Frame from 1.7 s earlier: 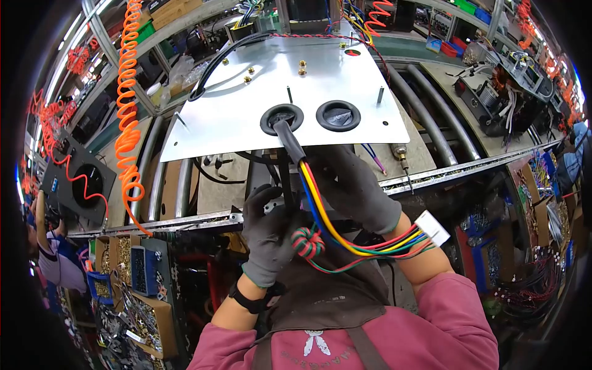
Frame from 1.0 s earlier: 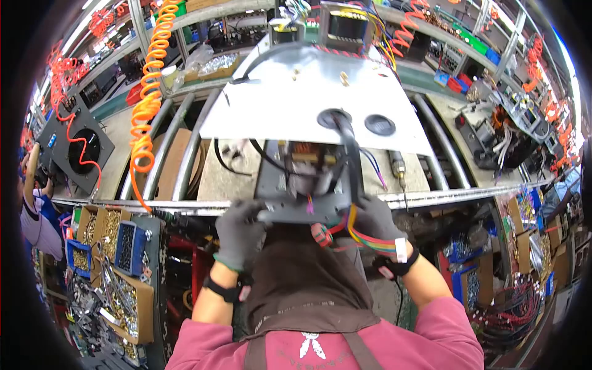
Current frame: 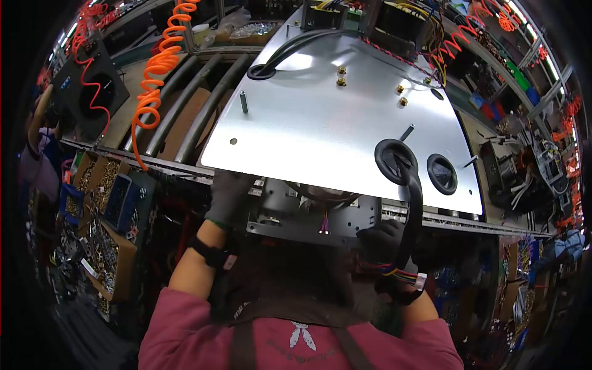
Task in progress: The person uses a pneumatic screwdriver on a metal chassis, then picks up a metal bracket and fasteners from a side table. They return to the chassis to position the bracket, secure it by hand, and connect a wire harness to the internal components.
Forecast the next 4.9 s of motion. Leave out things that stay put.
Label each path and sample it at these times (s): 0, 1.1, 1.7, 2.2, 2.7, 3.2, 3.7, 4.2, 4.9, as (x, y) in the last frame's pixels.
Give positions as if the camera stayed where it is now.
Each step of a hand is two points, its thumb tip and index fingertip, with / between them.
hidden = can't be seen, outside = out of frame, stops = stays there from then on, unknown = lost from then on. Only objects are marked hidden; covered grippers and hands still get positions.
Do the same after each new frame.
metal chassis with silver top plate and wire harness: (338, 129) (324, 120) (332, 135) (377, 147) (377, 147) (377, 147) (326, 136) (330, 126) (313, 121)
short white cable: hidden hidden hidden hidden hidden hidden hidden (467, 231) (403, 192)
left hand: (254, 174)/(244, 161) (248, 216)/(227, 198) (176, 250)/(168, 233) (341, 279)/(340, 274) (256, 230)/(259, 241) (231, 233)/(240, 241) (263, 200)/(253, 179) (306, 198)/(298, 186) (298, 234)/(296, 215)
right hand: (362, 240)/(362, 234) (343, 246)/(339, 232) (338, 250)/(329, 228) (497, 307)/(501, 303) (519, 307)/(520, 307) (523, 302)/(524, 302) (538, 296)/(539, 294) (499, 237)/(498, 226) (422, 188)/(411, 173)

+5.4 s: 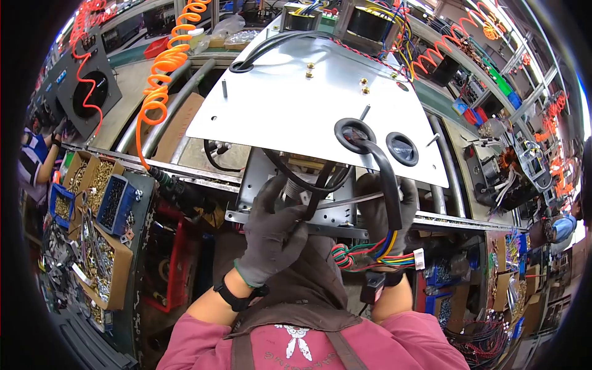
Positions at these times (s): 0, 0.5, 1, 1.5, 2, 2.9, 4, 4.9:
short white cable: (350, 201) (341, 201) (325, 208) (333, 205) (328, 206) (327, 205) hidden (331, 201)
left hand: (297, 227)/(304, 209) (295, 223)/(297, 199) (276, 195)/(276, 181) (287, 195)/(280, 181) (166, 229)/(154, 209) (78, 228)/(78, 222) (74, 184)/(74, 181) (84, 268)/(82, 263)
right hand: (405, 181)/(390, 172) (371, 188)/(368, 184) (373, 216)/(371, 210) (338, 220)/(336, 211) (339, 210)/(338, 203) (339, 213)/(338, 206) (335, 230)/(349, 224) (352, 222)/(349, 207)

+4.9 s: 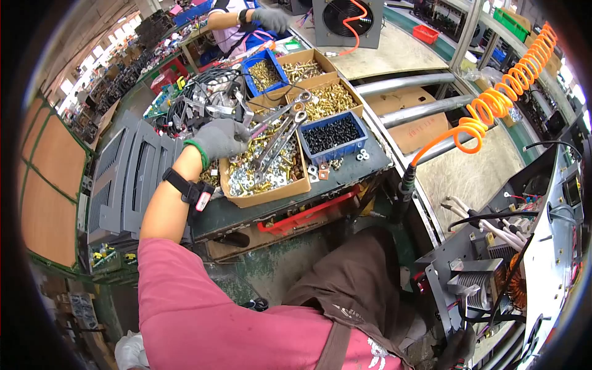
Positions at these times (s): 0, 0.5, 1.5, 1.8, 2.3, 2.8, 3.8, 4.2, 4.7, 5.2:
small brass fasteners: hidden hidden hidden hidden hidden hidden (237, 76) (228, 105) hidden hidden
left hand: (242, 145)/(242, 137) (225, 100)/(222, 95) (229, 104)/(225, 101) (225, 103)/(225, 98) (231, 96)/(226, 93) (232, 100)/(223, 92) (233, 68)/(232, 71) (233, 89)/(237, 94) (245, 125)/(243, 122) (245, 125)/(241, 122)

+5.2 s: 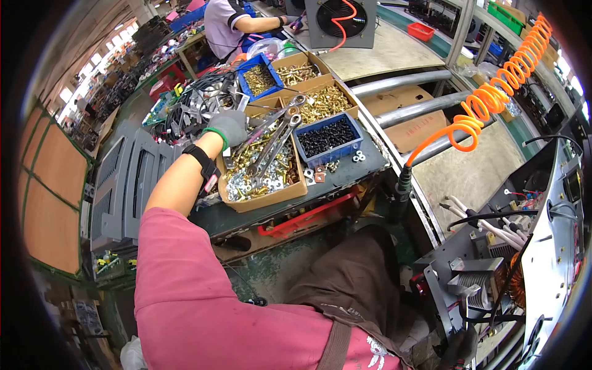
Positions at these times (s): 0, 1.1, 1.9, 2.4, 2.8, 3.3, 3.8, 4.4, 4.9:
short white cable: (464, 303) (464, 315) (470, 321) (477, 333) (472, 333) (478, 309) (469, 305) (473, 310) (473, 309)
left hand: (241, 131)/(237, 128) (238, 183)/(230, 175) (450, 341)/(449, 336) (455, 332)/(454, 329) (438, 337)/(444, 335) (454, 287)/(467, 277) (464, 285)/(473, 276) (470, 289)/(471, 284) (470, 293)/(469, 287)
right hand: (457, 335)/(467, 326) (459, 333)/(466, 323) (462, 335)/(477, 325) (440, 347)/(458, 337) (443, 345)/(454, 337) (481, 322)/(493, 312) (476, 329)/(481, 326) stops

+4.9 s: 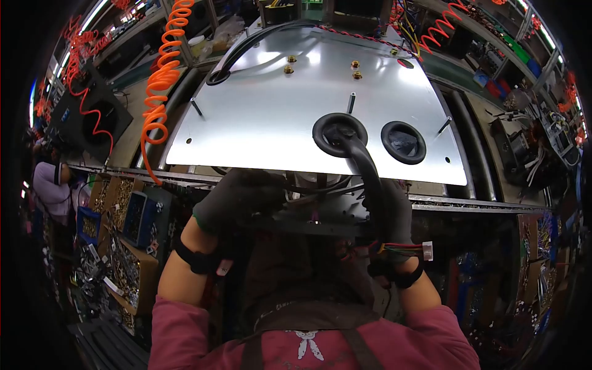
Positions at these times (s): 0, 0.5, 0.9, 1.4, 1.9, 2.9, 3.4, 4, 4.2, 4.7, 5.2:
short white cable: (319, 195) (324, 198) (325, 199) (307, 186) (300, 191) hidden hidden hidden hidden hidden hidden
left hand: (279, 196)/(283, 191) (280, 217)/(287, 199) (301, 205)/(292, 182) (300, 210)/(294, 181) (294, 204)/(292, 176) (287, 199)/(287, 185) stops
right hand: (366, 195)/(368, 188) (367, 200)/(366, 188) (365, 204)/(365, 185) (325, 191)/(315, 186) (312, 196)/(304, 182) (311, 198)/(300, 189) (306, 199)/(295, 185) stops

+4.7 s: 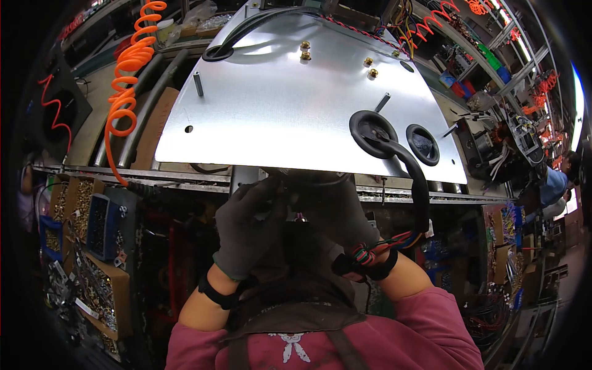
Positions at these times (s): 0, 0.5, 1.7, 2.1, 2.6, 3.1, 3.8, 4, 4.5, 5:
right hand: (297, 198)/(285, 181) (294, 197)/(284, 180) (299, 197)/(284, 180) (296, 198)/(282, 183) (298, 199)/(289, 189) (299, 200)/(287, 191) (300, 202)/(289, 196) (300, 204)/(290, 197) (298, 206)/(291, 197) (303, 209)/(298, 203)

